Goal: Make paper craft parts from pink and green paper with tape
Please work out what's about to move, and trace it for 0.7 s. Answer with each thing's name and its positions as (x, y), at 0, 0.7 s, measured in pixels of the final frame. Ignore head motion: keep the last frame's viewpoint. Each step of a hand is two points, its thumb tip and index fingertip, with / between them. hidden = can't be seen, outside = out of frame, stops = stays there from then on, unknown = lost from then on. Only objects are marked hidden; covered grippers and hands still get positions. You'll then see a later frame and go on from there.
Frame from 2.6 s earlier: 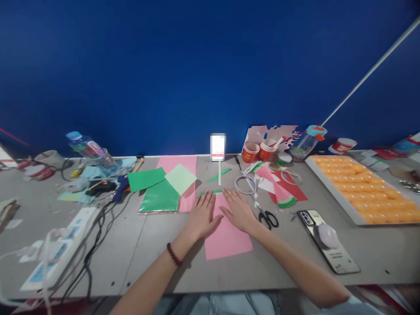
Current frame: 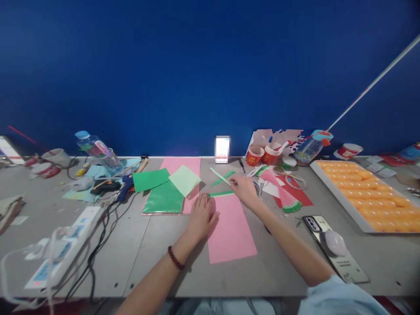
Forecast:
white tape roll: (251, 187) (238, 183)
left hand: (217, 212)/(215, 199) (235, 191)/(234, 180)
right hand: (235, 183)/(231, 181) (246, 192)/(244, 191)

